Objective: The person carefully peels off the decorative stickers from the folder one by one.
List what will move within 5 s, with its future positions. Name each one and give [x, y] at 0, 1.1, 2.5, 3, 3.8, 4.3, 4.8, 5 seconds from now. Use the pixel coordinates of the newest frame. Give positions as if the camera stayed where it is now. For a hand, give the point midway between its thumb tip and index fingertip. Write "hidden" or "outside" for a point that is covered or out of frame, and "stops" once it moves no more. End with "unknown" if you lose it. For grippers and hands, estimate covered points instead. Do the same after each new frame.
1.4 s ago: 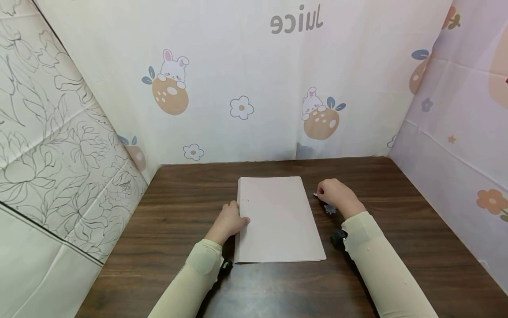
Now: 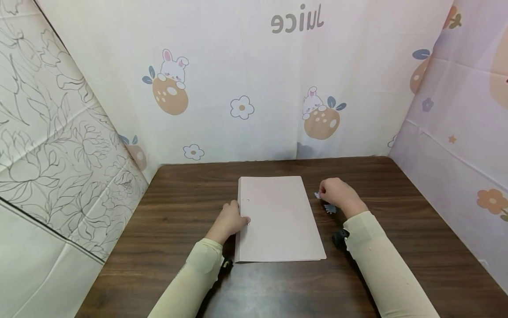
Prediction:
left hand: [250, 213] [250, 214] [249, 215] [252, 221] [253, 217] [251, 210] [259, 211] [259, 208]
right hand: [331, 196] [322, 200] [314, 207] [314, 207] [314, 207] stops

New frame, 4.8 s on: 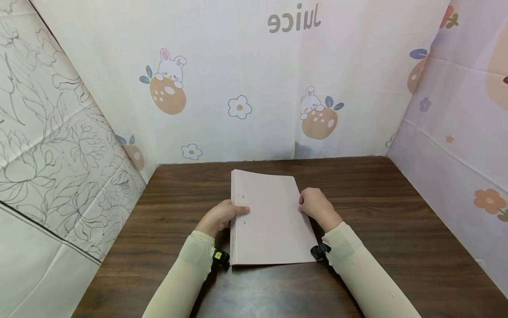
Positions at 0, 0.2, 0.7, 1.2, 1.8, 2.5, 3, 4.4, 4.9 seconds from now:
pale pink folder: [271, 217] [270, 217] [270, 213] [272, 212] [270, 204] [267, 190] [267, 179] [266, 175] [267, 171]
left hand: [256, 211] [257, 208] [259, 200] [261, 196] [262, 189] [269, 187] [274, 187] [272, 177] [273, 178]
right hand: [308, 208] [307, 207] [298, 206] [288, 209] [280, 193] [275, 185] stops

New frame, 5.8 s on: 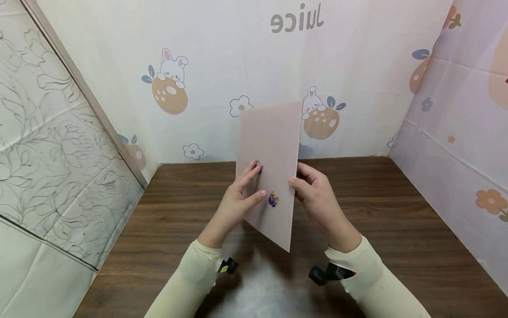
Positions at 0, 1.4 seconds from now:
left hand: [272, 179] [246, 175]
right hand: [294, 171] [307, 160]

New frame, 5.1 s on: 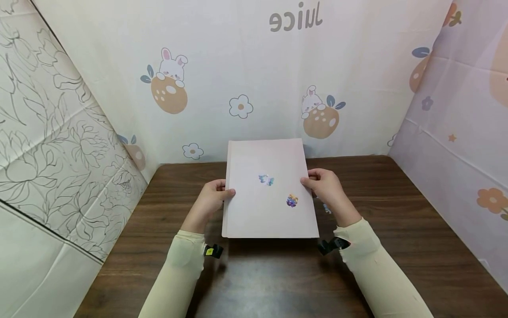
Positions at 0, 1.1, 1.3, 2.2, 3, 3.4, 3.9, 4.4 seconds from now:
pale pink folder: [268, 188] [268, 195] [268, 195] [268, 202] [267, 206] stops
left hand: [241, 189] [241, 194] [241, 195] [240, 200] [238, 206] [239, 208] stops
right hand: [312, 177] [311, 185] [310, 187] [309, 192] [307, 198] stops

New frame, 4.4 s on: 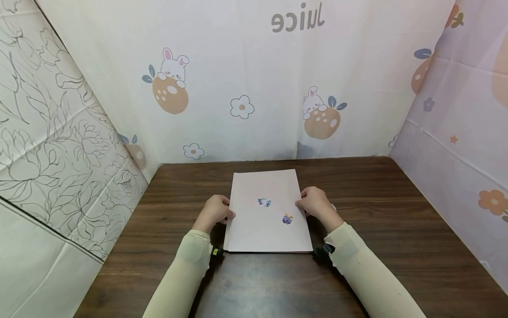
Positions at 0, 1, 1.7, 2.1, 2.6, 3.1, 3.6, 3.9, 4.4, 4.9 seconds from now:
left hand: [240, 211] [238, 213] [238, 213] [241, 213] [246, 221] [249, 214] [255, 224] stops
right hand: [306, 202] [306, 203] [306, 203] [306, 203] [307, 203] [307, 202] [295, 205] [291, 207] [288, 208] [283, 209]

